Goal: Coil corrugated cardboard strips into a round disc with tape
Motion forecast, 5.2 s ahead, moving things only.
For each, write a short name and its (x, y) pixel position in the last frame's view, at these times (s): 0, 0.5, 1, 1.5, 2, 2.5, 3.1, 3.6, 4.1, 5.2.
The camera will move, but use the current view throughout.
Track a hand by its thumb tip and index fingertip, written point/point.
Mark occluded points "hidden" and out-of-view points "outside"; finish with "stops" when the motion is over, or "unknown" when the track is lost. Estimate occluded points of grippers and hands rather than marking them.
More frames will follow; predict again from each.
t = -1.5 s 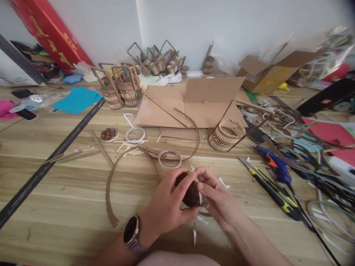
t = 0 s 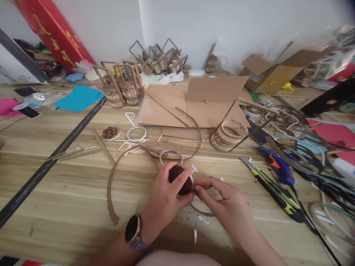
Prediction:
white tape backing piece: (192, 180) (191, 180) (191, 180) (192, 180) (189, 177) (191, 179) (191, 179) (192, 180) (215, 168) (224, 189)
left hand: (185, 187)/(192, 170) (186, 187)/(190, 170) (186, 187)/(191, 171) (187, 188)/(191, 171) (184, 186)/(190, 169) (186, 187)/(191, 170) (185, 188)/(191, 170) (185, 188)/(191, 171) (187, 194)/(191, 166) (187, 192)/(182, 164)
right hand: (195, 186)/(193, 187) (197, 184)/(193, 187) (196, 184)/(193, 189) (197, 184)/(194, 188) (196, 184)/(190, 187) (197, 184)/(192, 189) (197, 184)/(192, 189) (197, 186)/(194, 190) (222, 173)/(221, 177) (211, 187)/(210, 188)

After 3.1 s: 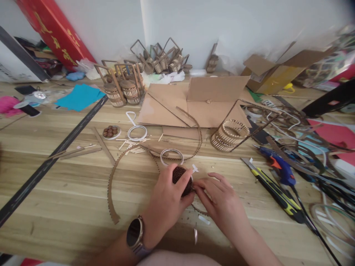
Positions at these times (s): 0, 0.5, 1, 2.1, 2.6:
white tape backing piece: (192, 179) (193, 180) (217, 169) (226, 190) hidden
left hand: (186, 188)/(192, 170) (186, 188)/(192, 170) (188, 194)/(192, 166) (188, 192)/(183, 164) (189, 194)/(188, 166)
right hand: (198, 184)/(193, 189) (198, 185)/(195, 190) (223, 174)/(222, 177) (212, 187)/(212, 188) (205, 191)/(203, 193)

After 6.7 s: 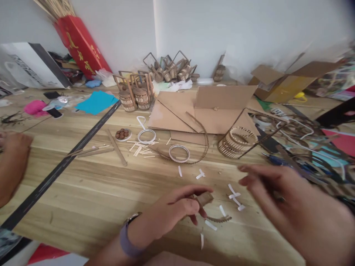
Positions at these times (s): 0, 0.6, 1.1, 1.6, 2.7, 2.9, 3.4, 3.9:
coiled corrugated cardboard disc: (201, 200) (196, 192) (189, 191) (189, 190) (187, 192) (189, 192) stops
long corrugated cardboard strip: (272, 192) (289, 214) (216, 212) (214, 212) (204, 197) (204, 196) (208, 194) (199, 193)
left hand: (201, 207)/(214, 193) (195, 195)/(208, 196) (194, 193)/(204, 196) (197, 196)/(203, 196) (193, 200)/(201, 191) (191, 196)/(199, 185) (185, 193)/(196, 180) (197, 191)/(200, 188)
right hand: (246, 181)/(244, 168) (204, 188)/(190, 184) (198, 189)/(190, 189) (197, 189)/(189, 189) (194, 196)/(186, 192) (197, 193)/(187, 190) (192, 197)/(191, 196) (195, 194)/(186, 192)

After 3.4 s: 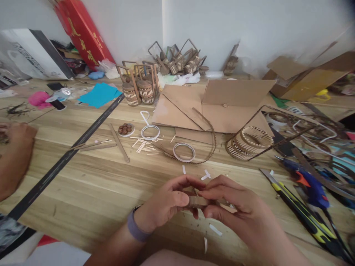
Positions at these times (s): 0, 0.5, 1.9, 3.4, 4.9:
coiled corrugated cardboard disc: (194, 199) (196, 197) (190, 195) (189, 185) (219, 239)
long corrugated cardboard strip: (217, 203) (206, 200) (209, 201) (235, 160) (235, 181)
left hand: (192, 201)/(204, 186) (206, 200)/(207, 193) (172, 190)/(195, 172) (201, 204)/(183, 162) (203, 237)/(248, 225)
right hand: (200, 206)/(198, 204) (203, 202)/(193, 199) (215, 201)/(200, 190) (215, 204)/(199, 192) (227, 217)/(234, 226)

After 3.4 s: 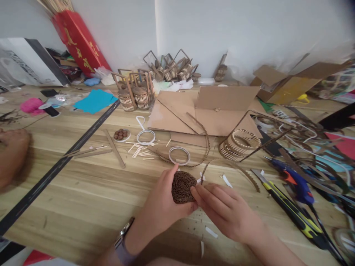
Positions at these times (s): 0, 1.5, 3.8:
coiled corrugated cardboard disc: (184, 188) (212, 239) hidden
long corrugated cardboard strip: (225, 161) (225, 182) hidden
left hand: (195, 206)/(178, 166) (198, 240)/(238, 222) (194, 227)/(209, 209)
right hand: (207, 205)/(192, 194) (219, 217)/(226, 225) unknown

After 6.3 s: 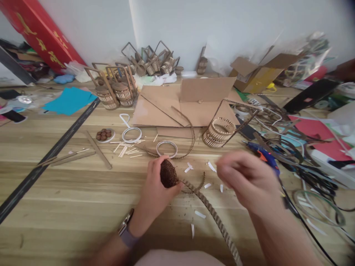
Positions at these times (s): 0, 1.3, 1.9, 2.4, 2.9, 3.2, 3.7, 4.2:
coiled corrugated cardboard disc: (169, 174) (178, 181) (177, 181) (179, 183) (180, 183) (181, 183) (182, 183) (179, 181)
long corrugated cardboard strip: (215, 214) (222, 227) (218, 224) (219, 223) (220, 225) (220, 223) (222, 219) (221, 219)
black-handled scissors: (308, 174) (308, 174) (308, 173) (336, 184) (272, 197) (233, 204) (214, 198) (218, 198)
left hand: (175, 181)/(168, 157) (186, 191)/(176, 163) (185, 191)/(174, 164) (186, 194)/(177, 165) (189, 196)/(178, 165) (190, 198)/(180, 166) (193, 203)/(182, 167) (192, 199)/(181, 167)
right hand: (208, 166)/(204, 162) (265, 184)/(262, 184) (314, 169)/(313, 165) outside/(344, 184) unknown

